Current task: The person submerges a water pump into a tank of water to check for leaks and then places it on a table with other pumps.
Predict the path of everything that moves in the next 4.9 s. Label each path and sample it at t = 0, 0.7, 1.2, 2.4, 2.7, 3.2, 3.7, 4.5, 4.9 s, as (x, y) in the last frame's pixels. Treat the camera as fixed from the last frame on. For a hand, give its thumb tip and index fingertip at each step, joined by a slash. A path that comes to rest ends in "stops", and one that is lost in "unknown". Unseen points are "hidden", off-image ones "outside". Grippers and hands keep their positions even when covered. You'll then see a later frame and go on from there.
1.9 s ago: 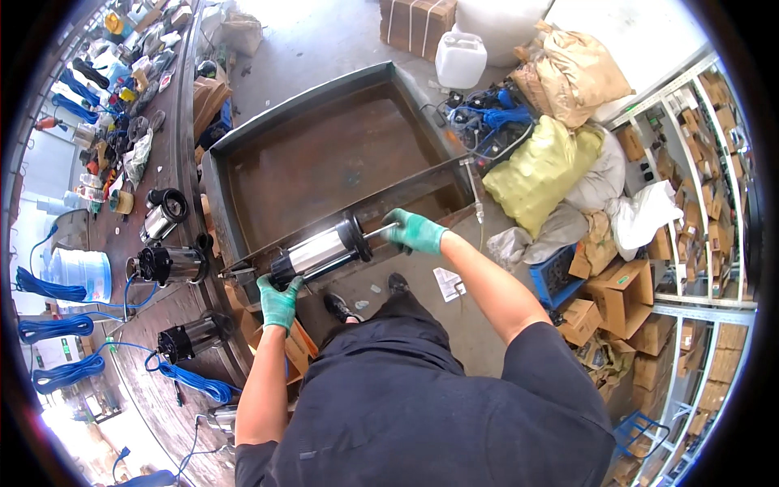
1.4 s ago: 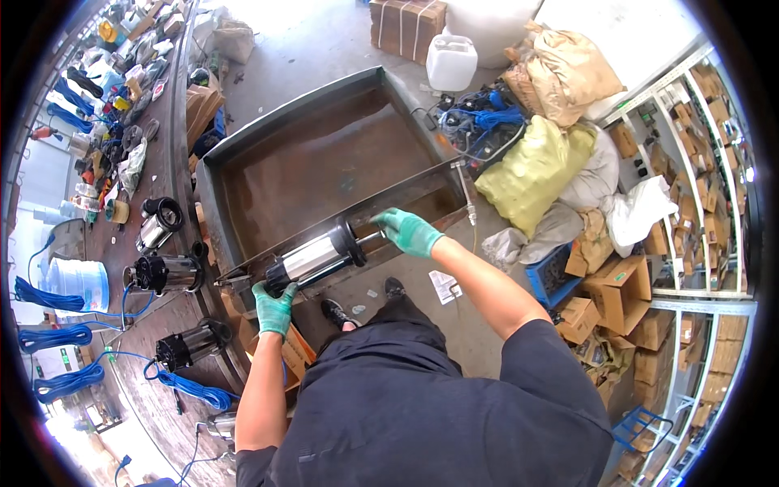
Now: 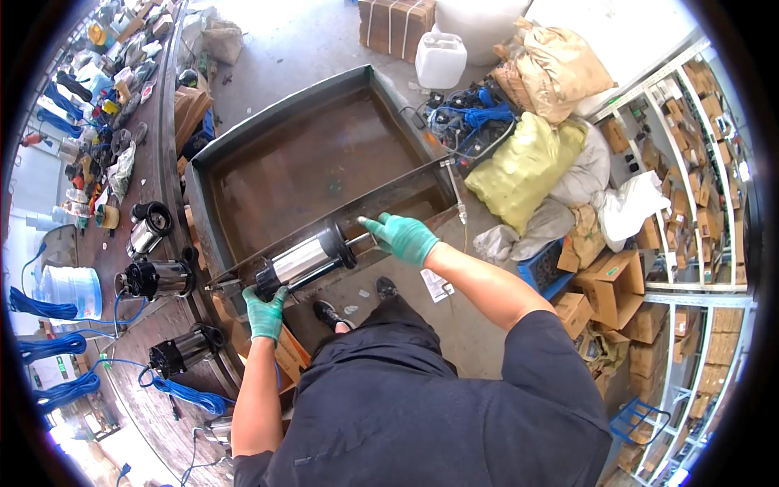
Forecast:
steel and black water pump with blue cable: (303, 259) (304, 259) (306, 261) (308, 261) (309, 261) (306, 261) (313, 258) (318, 258) (320, 256)
metal T-handle air valve fitting: (223, 284) (223, 284) (223, 284) (223, 284) (223, 284) (223, 284) (223, 284) (236, 285) (242, 295)
metal air inflator nozzle with hose: (455, 189) (455, 189) (453, 182) (407, 247) (409, 249) (424, 237) (465, 188) (438, 187) (438, 187)
left hand: (286, 288)/(261, 284) (286, 287)/(261, 284) (289, 289)/(264, 286) (290, 290)/(261, 286) (291, 290)/(260, 287) (290, 289)/(262, 284) (296, 284)/(265, 280) (235, 283)/(233, 282) (242, 292)/(247, 290)
right hand: (379, 242)/(363, 218) (373, 240)/(364, 219) (448, 202)/(456, 180) (392, 216)/(385, 222) (390, 216)/(384, 223) (403, 214)/(399, 206) (450, 162)/(458, 156) (327, 216)/(330, 208) (329, 214)/(333, 208)

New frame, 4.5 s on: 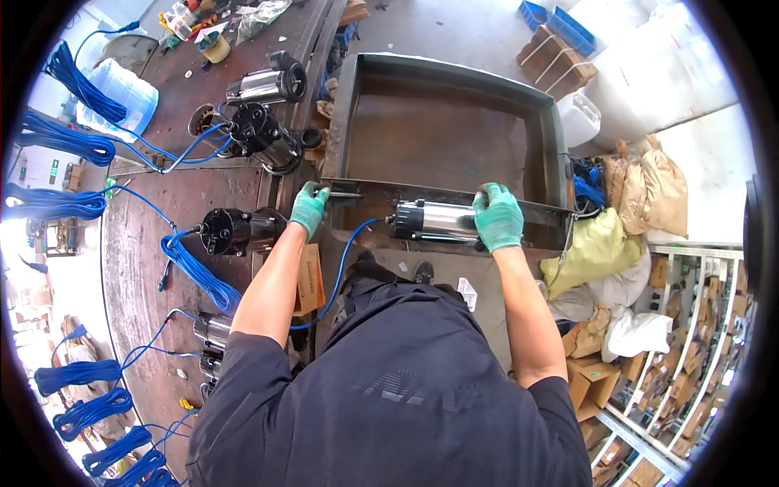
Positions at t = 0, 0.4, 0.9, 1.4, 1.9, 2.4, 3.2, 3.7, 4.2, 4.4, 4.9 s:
metal T-handle air valve fitting: (337, 195) (361, 211) (366, 214) (369, 218) (372, 217) (364, 216) stops
left hand: (329, 191)/(326, 189) (348, 207)/(351, 207) (355, 206)/(358, 212) (358, 206)/(363, 220) (365, 222)/(369, 210) (365, 223)/(362, 213) (362, 208)/(357, 222) (362, 228)/(361, 225) (369, 230)/(360, 226) (368, 228)/(369, 219) (366, 193)/(355, 226)

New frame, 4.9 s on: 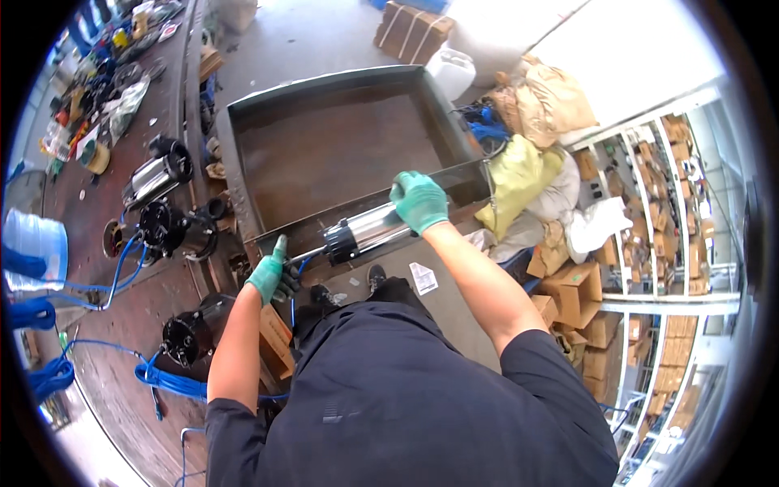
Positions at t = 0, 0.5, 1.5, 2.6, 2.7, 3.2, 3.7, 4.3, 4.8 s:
steel and black water pump with blue cable: (371, 229) (369, 230) (384, 223) (374, 231) (374, 232) (369, 235) (367, 233) (360, 231) (354, 237)
metal air inflator nozzle with hose: (489, 181) (489, 181) (414, 171) (277, 308) (276, 309) (280, 311) (271, 294) (490, 189) (481, 181)
left hand: (289, 237)/(295, 271) (296, 263)/(291, 258) (369, 221)/(346, 200) (255, 263)/(265, 271) (258, 262)/(268, 270) (266, 264)/(273, 273) (238, 251)/(250, 262) (384, 210)/(372, 205) (324, 269)/(315, 272)
right hand: (397, 186)/(401, 183) (393, 188)/(398, 186) (415, 234)/(410, 224) (393, 194)/(393, 193) (393, 194)/(393, 193) (391, 200)/(392, 198) (391, 204)/(388, 194) (497, 213)/(496, 205) (482, 193)/(486, 182)

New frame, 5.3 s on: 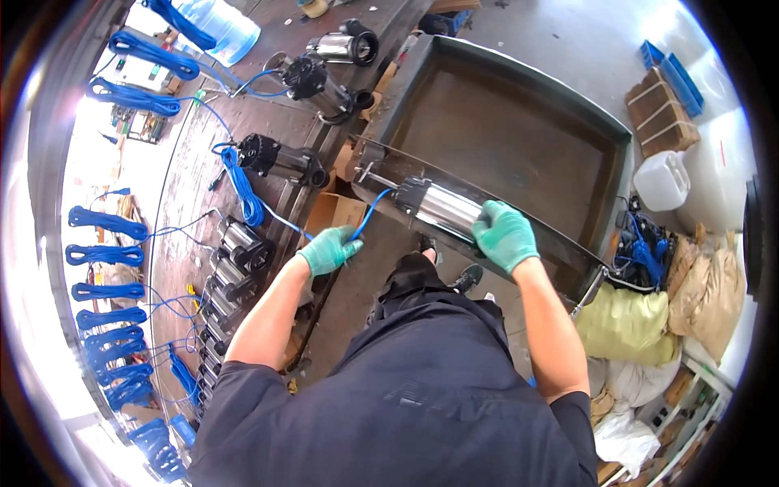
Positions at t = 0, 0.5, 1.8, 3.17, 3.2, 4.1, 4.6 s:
steel and black water pump with blue cable: (449, 212) (521, 193) (491, 160) (495, 170) (495, 170) (486, 168) (485, 168)
metal T-handle air valve fitting: (370, 174) (425, 120) (436, 120) hidden hidden hidden hidden
left hand: (360, 242)/(361, 241) (398, 162)/(402, 151) (418, 137)/(415, 138) (511, 165)/(503, 160) (508, 165)/(501, 159) (491, 171)/(486, 166) (490, 170)/(485, 165)
right hand: (480, 223)/(485, 218) (573, 221)/(570, 217) (522, 171)/(526, 158) (588, 209)/(587, 213) stops

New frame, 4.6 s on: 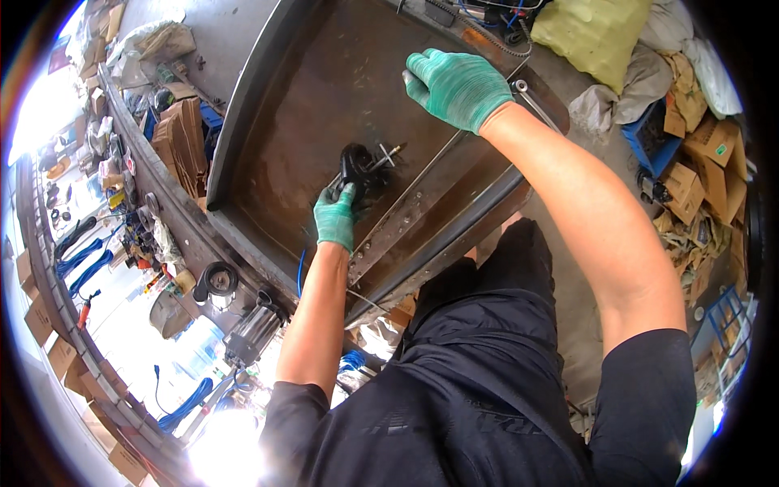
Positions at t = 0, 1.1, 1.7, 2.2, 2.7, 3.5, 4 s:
steel and black water pump with blue cable: (353, 177) (352, 187) (351, 189) (348, 191) (351, 189) (353, 185) (322, 215)
metal T-handle air valve fitting: (385, 157) (380, 170) (357, 197) (350, 205) (357, 199) (397, 160) (358, 212)
metal T-handle air valve fitting: hidden hidden (295, 233) (294, 235) (295, 234) (301, 226) (274, 257)
left hand: (352, 183)/(347, 181) (304, 221)/(303, 229) (306, 246)/(312, 250) (305, 246)/(311, 251) (302, 247)/(309, 253) (381, 163)/(379, 169) (316, 224)/(317, 217)
right hand: (411, 73)/(421, 67) (427, 65)/(441, 61) (439, 55)/(453, 51) (438, 55)/(453, 51) (438, 56)/(453, 52) (425, 64)/(439, 61) (414, 65)/(428, 62)

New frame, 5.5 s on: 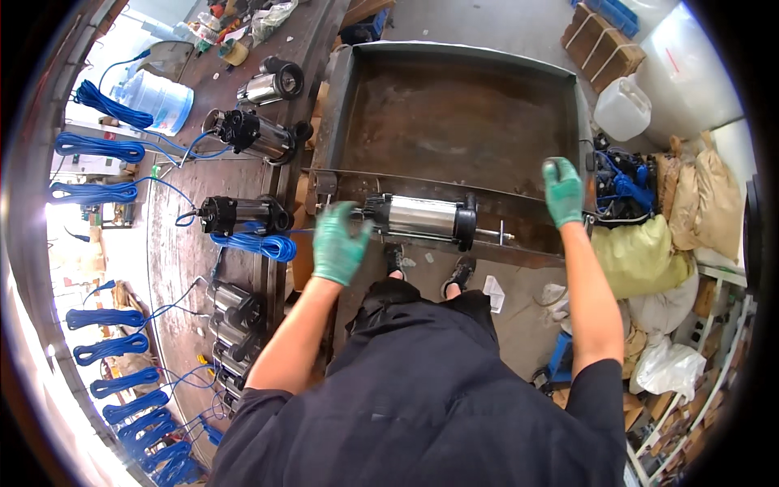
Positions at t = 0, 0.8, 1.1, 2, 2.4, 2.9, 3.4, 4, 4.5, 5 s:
metal T-handle air valve fitting: hidden (344, 206) (344, 207) (348, 207) (344, 208) (339, 209) (337, 197) (326, 193) stops
left hand: (372, 223)/(356, 204) (348, 188)/(352, 202) (341, 218)/(347, 198) (349, 194)/(354, 202) (341, 217)/(346, 199) (342, 202)/(345, 190) (335, 197)/(337, 197) (387, 233)/(380, 204) (385, 233)/(376, 203) (384, 232)/(373, 202)
right hand: (549, 162)/(550, 163) (450, 197)/(457, 197) (449, 196)/(457, 195) (450, 195)/(458, 195) (450, 196)/(457, 196) (450, 197)/(458, 197) (457, 194)/(463, 195) (512, 226)/(520, 222) (498, 241)/(508, 231) (492, 222)/(492, 239)

